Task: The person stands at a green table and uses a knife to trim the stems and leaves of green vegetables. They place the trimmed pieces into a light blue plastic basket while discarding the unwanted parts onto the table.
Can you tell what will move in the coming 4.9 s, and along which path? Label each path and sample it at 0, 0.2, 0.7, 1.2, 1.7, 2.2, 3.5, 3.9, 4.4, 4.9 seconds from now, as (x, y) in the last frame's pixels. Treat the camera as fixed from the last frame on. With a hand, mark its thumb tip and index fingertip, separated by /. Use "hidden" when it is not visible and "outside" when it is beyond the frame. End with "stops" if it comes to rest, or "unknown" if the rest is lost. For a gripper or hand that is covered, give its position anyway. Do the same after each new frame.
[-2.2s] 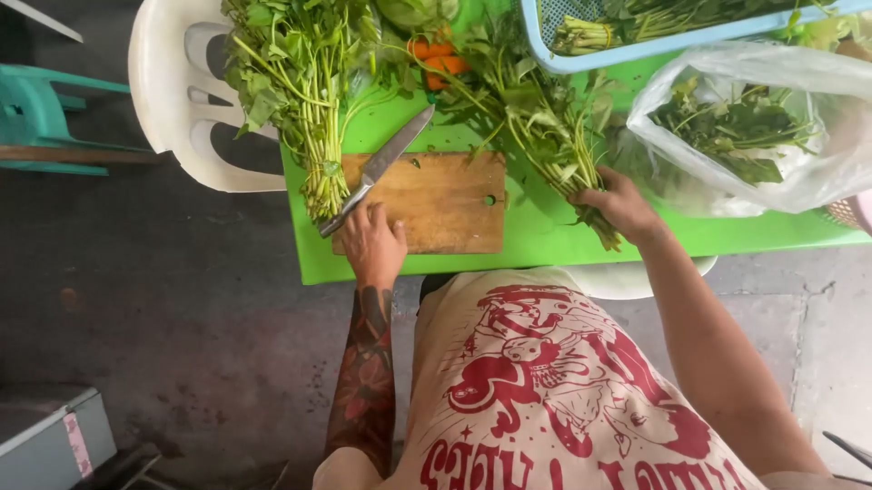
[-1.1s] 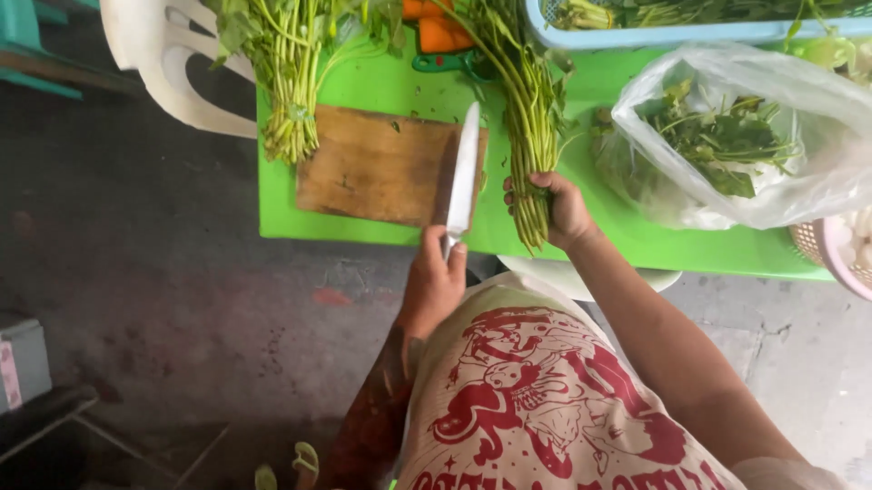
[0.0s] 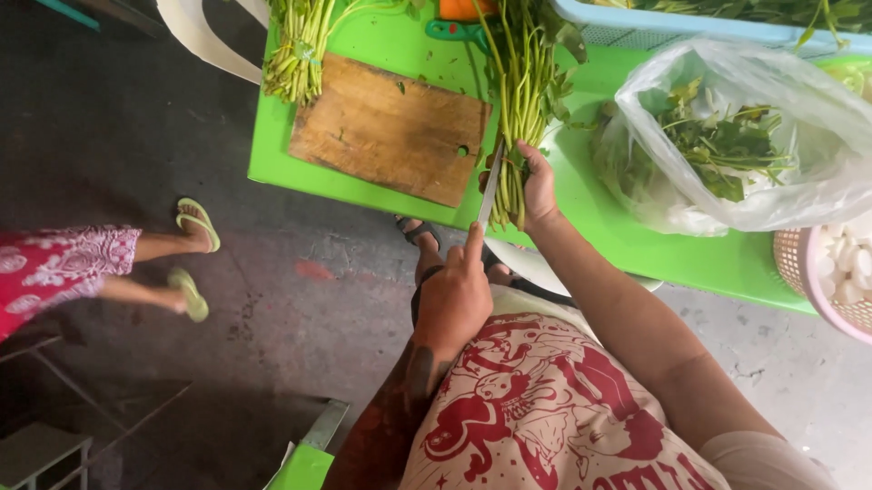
steel kitchen knife: (486, 207) (452, 192) (394, 99) (378, 78) (365, 65) stops
tied bunch of water spinach: (300, 41) (300, 41) (300, 41) (300, 41) outside outside outside outside outside outside
tied bunch of water spinach: (698, 0) (698, 0) (698, 0) (698, 0) (698, 0) (698, 0) (698, 0) (698, 0) (698, 0) outside
left hand: (478, 267)/(478, 221) (448, 256)/(438, 220) (369, 140)/(375, 116) (370, 127)/(356, 90) (322, 41)/(265, 10) (293, 32)/outside outside outside outside outside
right hand: (521, 147)/(497, 159) (521, 154)/(517, 156) (557, 169)/(584, 139) (562, 192)/(588, 161) (513, 183)/(587, 128) (525, 182)/(580, 135) (498, 156)/(536, 120) (499, 112)/(538, 80) (508, 145)/(530, 128) (585, 214)/(594, 201)

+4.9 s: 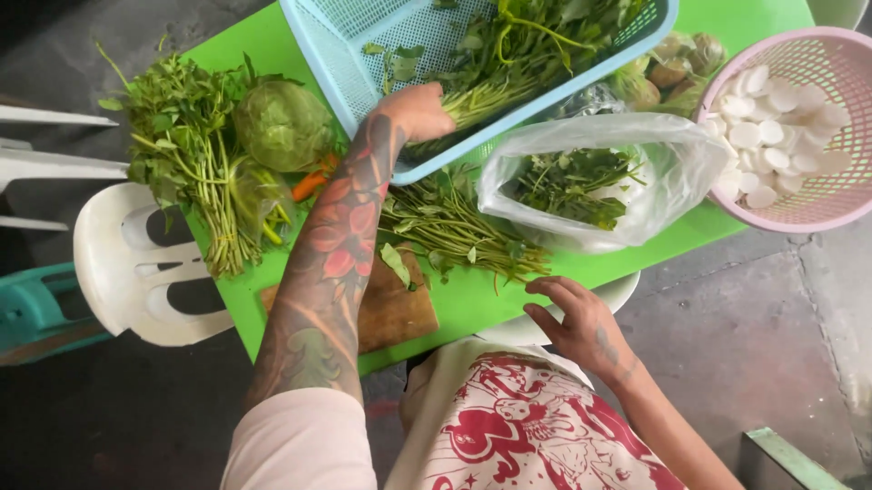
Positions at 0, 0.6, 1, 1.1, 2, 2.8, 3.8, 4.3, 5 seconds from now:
tied bunch of water spinach: (531, 61) (544, 59) (536, 62) (518, 51) (200, 156) (224, 141) stops
leafy water spinach sprig: hidden hidden hidden hidden (384, 90) (384, 90) (391, 9) (341, 176) (363, 198)
left hand: (439, 133)/(439, 89) (469, 141)/(464, 146) (451, 130)/(443, 134) (429, 116)/(423, 126) (206, 223)/(184, 217) (234, 161)/(220, 145) (400, 22)/(398, 16) (356, 224)/(343, 214) (316, 276)/(304, 265)
right hand: (527, 309)/(527, 291) (518, 307)/(519, 288) (484, 298)/(485, 282) (468, 297)/(469, 280) (409, 307)/(411, 287) (406, 299)/(407, 278) (483, 265)/(481, 247) (380, 213)/(386, 188) (400, 218)/(396, 223)

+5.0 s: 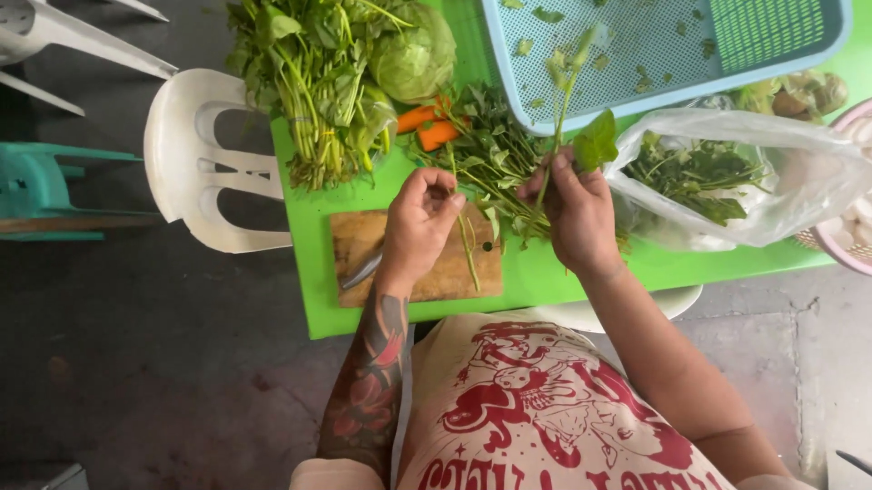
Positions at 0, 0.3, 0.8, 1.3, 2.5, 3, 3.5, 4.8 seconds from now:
steel kitchen knife: (371, 265) (371, 265) (402, 236) (396, 255) outside (694, 19) (655, 34) (441, 154)
leafy water spinach sprig: (561, 122) (492, 168) (560, 173) (579, 120) (659, 13) (658, 3) outside hidden
left hand: (459, 197)/(452, 182) (460, 181)/(433, 155) (427, 227)/(418, 211) (393, 287)/(373, 260) (635, 11)/(622, 17) (652, 38)/(657, 44) (642, 12)/(632, 31) (428, 194)/(407, 179)
right hand: (559, 160)/(550, 164) (503, 209)/(493, 201) (565, 204)/(563, 200) (587, 152)/(575, 151) (647, 47)/(636, 65) (636, 68)/(622, 20) (650, 36)/(636, 55) (554, 222)/(551, 211)

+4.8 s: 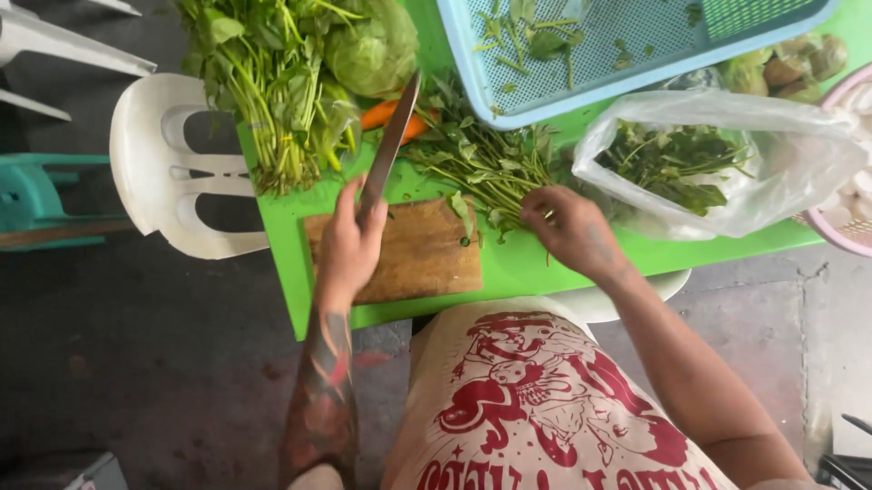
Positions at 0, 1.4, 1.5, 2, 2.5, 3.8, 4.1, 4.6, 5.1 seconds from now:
steel kitchen knife: (383, 163) (383, 240) (382, 240) (388, 243) (385, 242) (371, 250) (386, 225) (515, 137) (478, 107)
long water spinach stalk with leaves: hidden hidden hidden hidden hidden (625, 165) (574, 167) (568, 166) (645, 151)
left hand: (380, 202)/(364, 183) (388, 266)/(366, 251) (389, 266)/(367, 251) (390, 266)/(368, 246) (399, 283)/(380, 262) (372, 290)/(361, 303) (402, 265)/(401, 270) (545, 215)/(530, 180) (531, 177)/(517, 168)
right hand: (522, 217)/(520, 206) (556, 196)/(572, 199) (550, 206)/(573, 201) (562, 217)/(564, 202) (581, 213)/(582, 197) (628, 204)/(614, 210) (604, 223)/(591, 225) (589, 224)/(572, 221) (616, 215)/(608, 210)

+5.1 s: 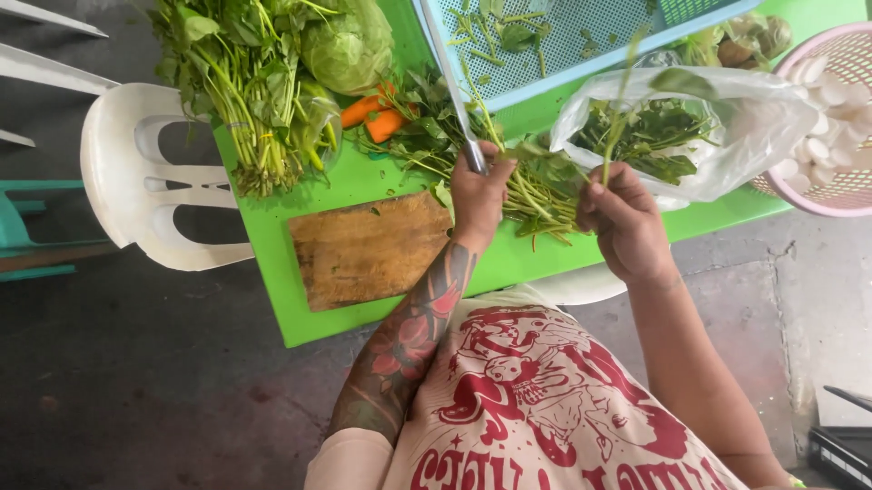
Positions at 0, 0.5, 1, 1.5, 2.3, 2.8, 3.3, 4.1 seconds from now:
steel kitchen knife: (455, 95) (511, 97) (663, 114) (723, 96) (445, 73) (402, 90) (202, 262) (157, 401)
light blue plastic basket: (572, 27) (572, 27) (572, 27) (572, 27) (573, 4) outside (507, 97) (341, 288)
long water spinach stalk with leaves: (616, 122) (715, 89) (710, 98) (803, 124) outside hidden hidden (528, 277)
left hand: (511, 160)/(497, 153) (510, 159)/(500, 154) (599, 192)/(609, 164) (685, 140)/(681, 114) (485, 134)/(461, 143) (440, 140)/(430, 154) (263, 278)/(281, 275) (223, 421)/(213, 407)
right hand: (594, 187)/(587, 183) (665, 162)/(661, 154) (673, 166)/(660, 164) (744, 188)/(731, 189) outside outside unknown

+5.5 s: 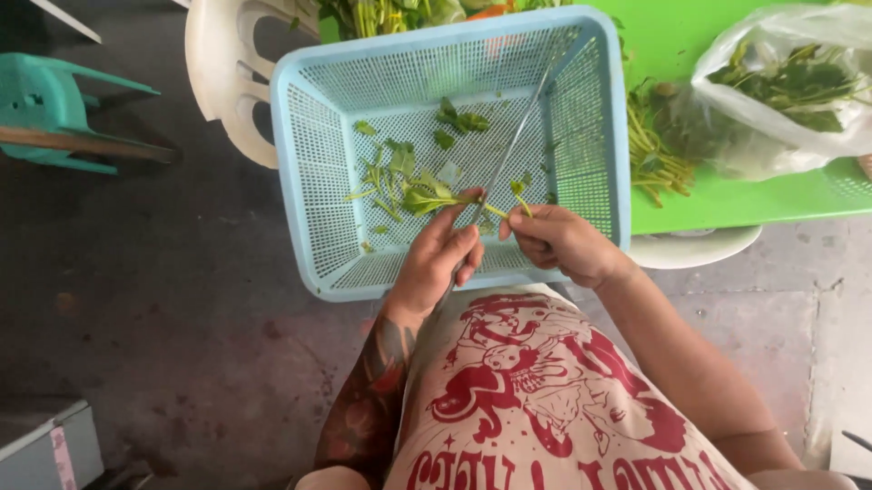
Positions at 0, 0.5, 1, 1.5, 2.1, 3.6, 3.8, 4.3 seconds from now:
steel kitchen knife: (493, 184) (431, 155) (496, 209) (479, 212) (422, 197) (498, 124) (449, 132) (510, 173)
long water spinach stalk with leaves: (470, 201) (494, 210) (470, 185) (459, 207) hidden hidden hidden hidden
thin water spinach stem: hidden hidden hidden hidden hidden (487, 183) (514, 163) (480, 185)
left hand: (473, 231)/(481, 193) (437, 206)/(420, 176) (458, 265)/(453, 217) (461, 246)/(466, 208) (420, 223)/(432, 205) (471, 187)/(468, 147) (436, 183)/(404, 146) (483, 219)/(489, 182)
right hand: (511, 220)/(510, 237) (503, 226)/(490, 234) (481, 212)/(480, 243) (470, 221)/(484, 242) (660, 109)/(658, 124) (522, 184)/(513, 174) (540, 188)/(520, 169) (502, 204)/(500, 195)

